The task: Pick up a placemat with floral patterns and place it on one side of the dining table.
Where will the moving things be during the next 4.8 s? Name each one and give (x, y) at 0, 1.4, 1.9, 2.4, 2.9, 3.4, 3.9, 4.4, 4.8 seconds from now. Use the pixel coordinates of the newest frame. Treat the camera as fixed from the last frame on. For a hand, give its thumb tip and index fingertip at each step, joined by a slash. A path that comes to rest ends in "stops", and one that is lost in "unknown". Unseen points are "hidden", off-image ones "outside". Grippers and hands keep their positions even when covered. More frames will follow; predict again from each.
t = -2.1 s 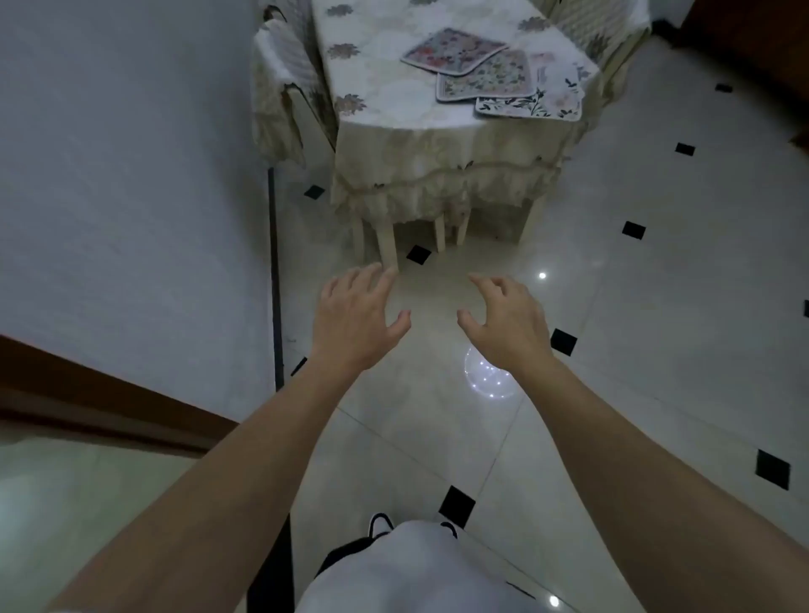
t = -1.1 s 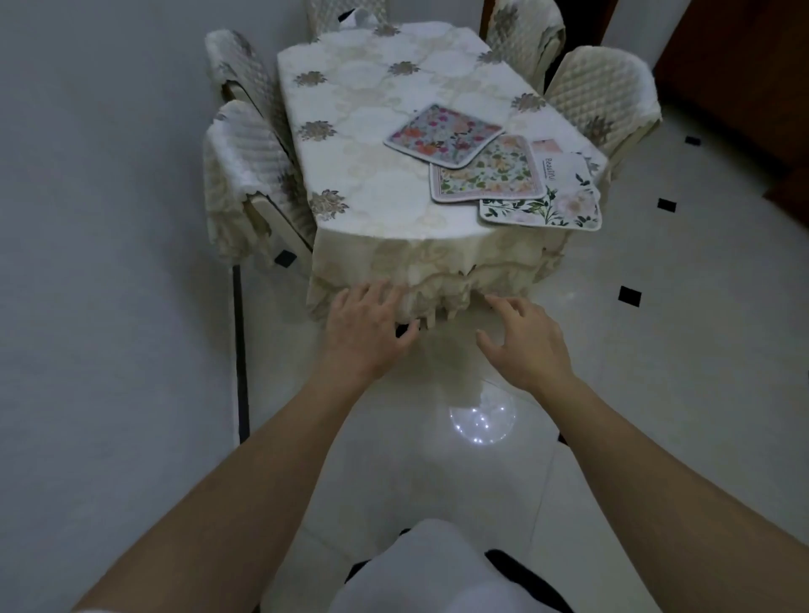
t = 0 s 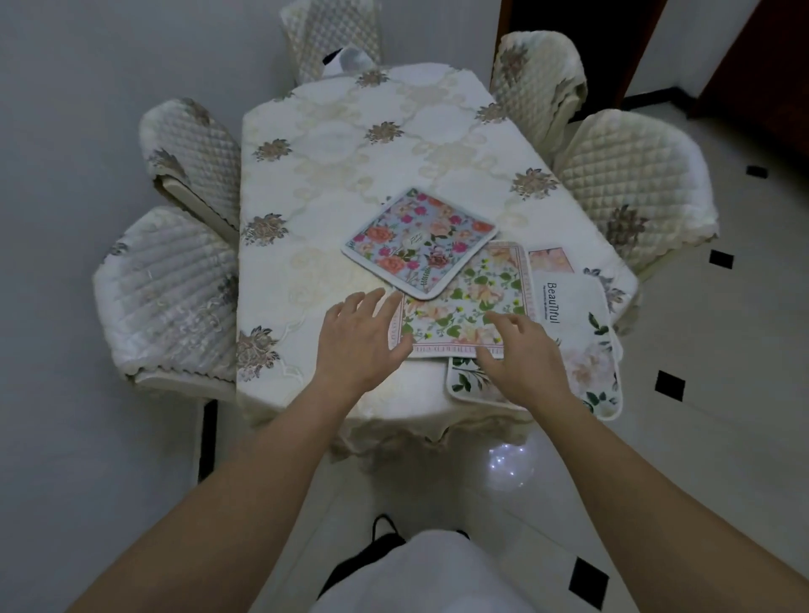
blue placemat with pink roses: (420, 241) (420, 241) (414, 238) (414, 244) (412, 218) (413, 196) (449, 207) (621, 287) (781, 336)
left hand: (406, 333)/(391, 295) (378, 246)/(358, 245) (378, 253)/(361, 260) (376, 256)/(371, 255) (361, 210)/(362, 216) (354, 181)/(356, 200) (385, 182)/(386, 202) (562, 223)/(550, 244) (728, 253)/(710, 271)
right hand: (480, 348)/(492, 318) (443, 209)/(450, 195) (449, 206)/(457, 194) (446, 206)/(460, 205) (463, 190)/(469, 200) (475, 167)/(476, 181) (527, 183)/(523, 199) (751, 313)/(741, 329) outside

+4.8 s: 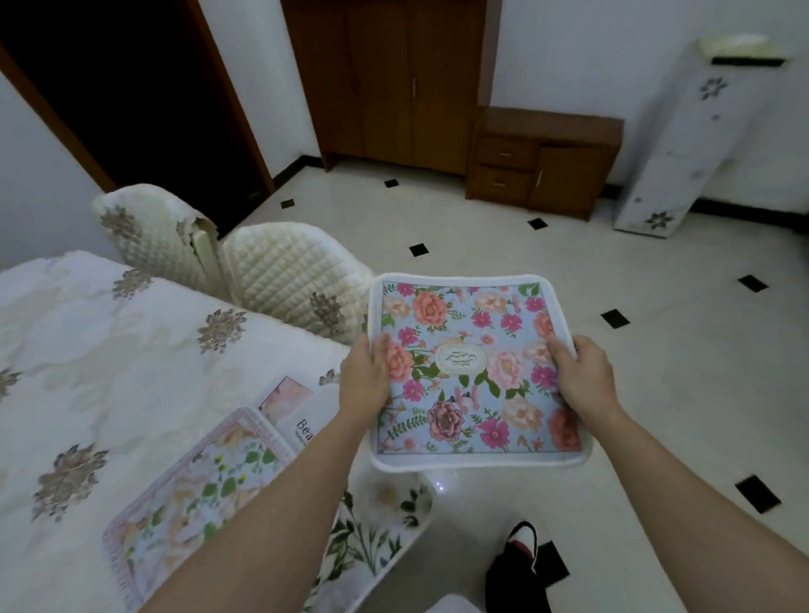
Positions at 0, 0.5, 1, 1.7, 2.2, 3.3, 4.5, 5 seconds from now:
blue placemat with pink roses: (461, 359) (540, 269) (489, 206) (391, 152) (320, 119) (128, 142) (45, 263) (78, 297)
left hand: (382, 333)/(386, 347) (480, 248)/(478, 268) (441, 194)/(442, 212) (352, 148)/(356, 159) (286, 119)/(293, 131) (91, 149)/(105, 161) (61, 278)/(74, 283) (101, 314)/(104, 316)
right hand: (553, 337)/(553, 354) (617, 246)/(615, 263) (546, 180)/(546, 194) (427, 127)/(430, 138) (341, 97)/(346, 106) (135, 116)/(144, 124) outside/(11, 259) (37, 288)/(48, 291)

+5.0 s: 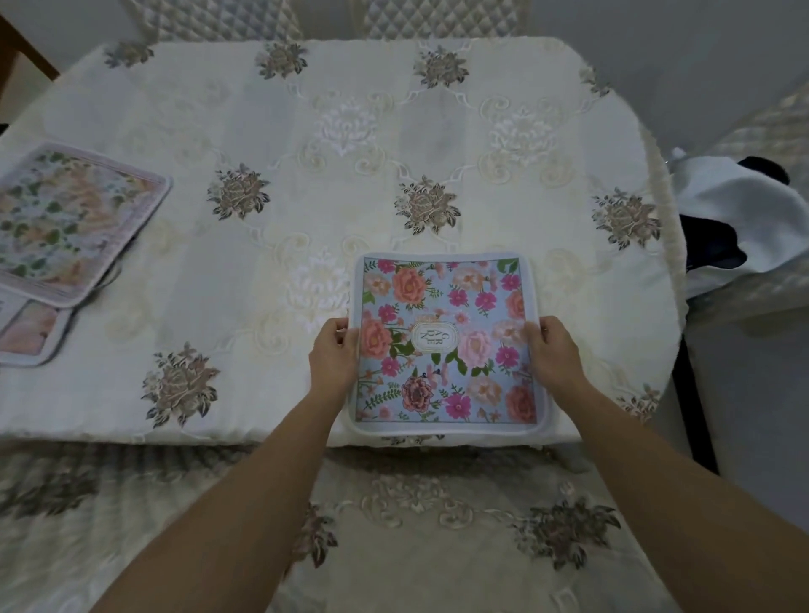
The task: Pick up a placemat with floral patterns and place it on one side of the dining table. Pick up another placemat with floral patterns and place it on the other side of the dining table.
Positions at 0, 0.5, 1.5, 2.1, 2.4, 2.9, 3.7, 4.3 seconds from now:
blue placemat with pink roses: (435, 337) (439, 339) (423, 337) (417, 324) stops
left hand: (354, 327)/(357, 329) (358, 329)/(360, 327) (340, 330)/(340, 329) (412, 354)/(402, 313) (400, 352)/(380, 310) (410, 329)/(391, 283) (220, 543)/(171, 500) outside
right hand: (530, 324)/(528, 335) (532, 325)/(532, 335) (511, 325)/(519, 339) (440, 347)/(463, 309) (467, 350)/(492, 310) (475, 323)/(490, 285) (302, 464)/(281, 397) outside

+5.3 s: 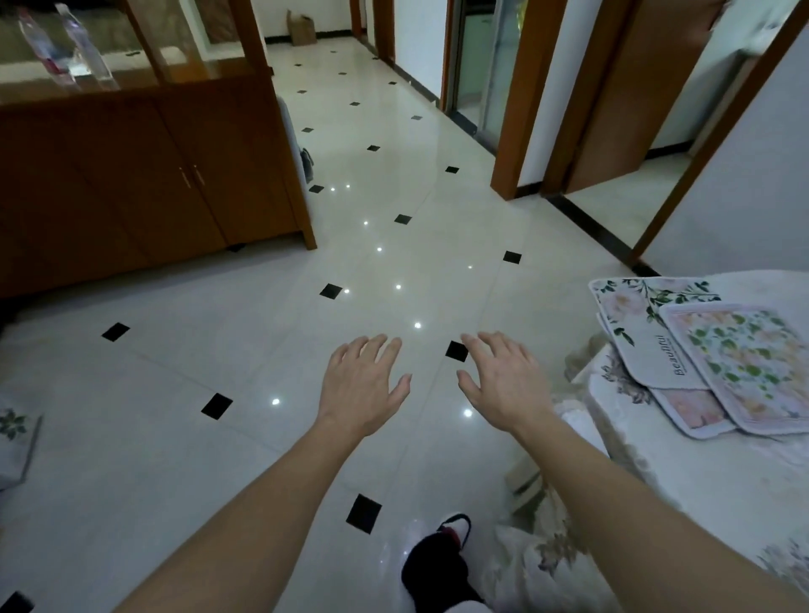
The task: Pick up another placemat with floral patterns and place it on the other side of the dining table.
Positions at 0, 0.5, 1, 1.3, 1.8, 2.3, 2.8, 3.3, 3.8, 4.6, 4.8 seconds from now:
pink-bordered placemat with green leaves: (748, 363) (748, 363) (748, 363) (748, 363) (748, 363) (752, 366) (784, 375) outside outside outside outside
left hand: (404, 376)/(391, 347) (509, 270)/(501, 252) (655, 303)/(654, 291) (702, 315)/(701, 310) (722, 304)/(717, 297) (739, 307)/(722, 302) (776, 303)/(759, 304) outside outside outside (807, 455)/(786, 460)
right hand: (462, 374)/(469, 342) (547, 293)/(559, 276) (702, 355)/(729, 349) (742, 384)/(780, 387) (794, 394)/outside outside outside outside outside outside outside

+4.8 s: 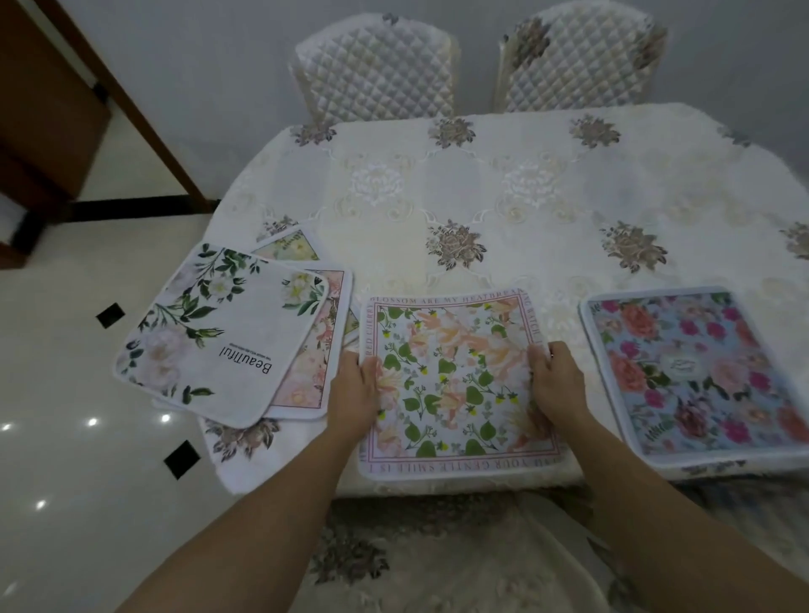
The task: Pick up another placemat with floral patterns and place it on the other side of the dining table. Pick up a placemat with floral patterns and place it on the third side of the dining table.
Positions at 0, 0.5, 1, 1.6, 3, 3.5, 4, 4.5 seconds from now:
pink-bordered placemat with green leaves: (453, 379) (441, 379) (434, 385) (435, 387) (415, 381) stops
left hand: (369, 358)/(368, 373) (360, 362)/(359, 378) (353, 369)/(349, 386) (353, 372)/(349, 379) (400, 370)/(382, 329) (284, 363)/(258, 313) outside outside
right hand: (536, 348)/(536, 362) (519, 357)/(520, 370) (514, 364)/(516, 377) (513, 369)/(521, 370) (461, 364)/(483, 326) (372, 326)/(380, 272) (43, 491)/(26, 421) outside

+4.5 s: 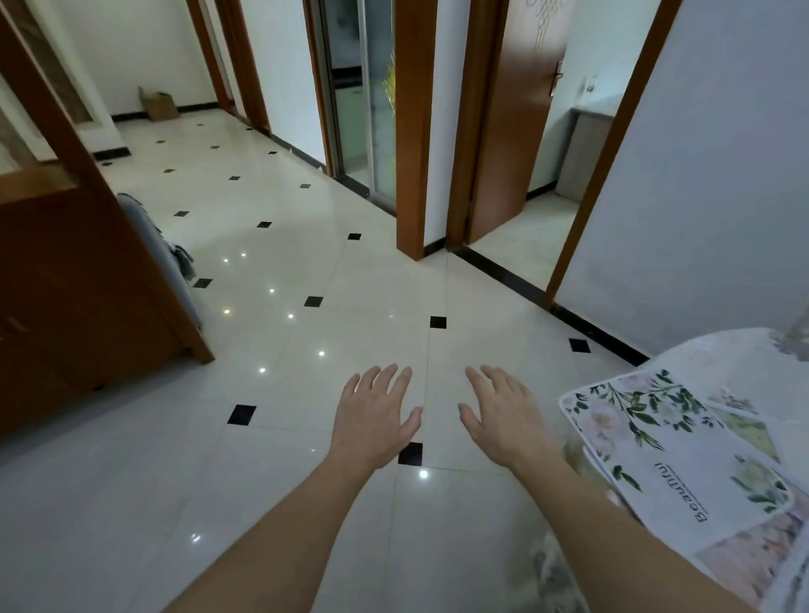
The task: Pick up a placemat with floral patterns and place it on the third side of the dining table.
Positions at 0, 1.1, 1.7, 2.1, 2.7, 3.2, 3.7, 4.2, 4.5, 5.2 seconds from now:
white floral 'Beautiful' placemat: (676, 449) (676, 449) (676, 449) (660, 440) (662, 441) (740, 444) outside outside outside hidden
left hand: (417, 407)/(403, 372) (579, 329)/(578, 315) (650, 381)/(641, 364) (642, 380)/(629, 370) (644, 374)/(631, 373) (724, 365)/(702, 371) outside outside outside unknown
right hand: (462, 400)/(472, 364) (606, 350)/(624, 342) (727, 494)/(769, 512) (730, 505)/(769, 531) (748, 500)/(742, 509) outside outside outside unknown

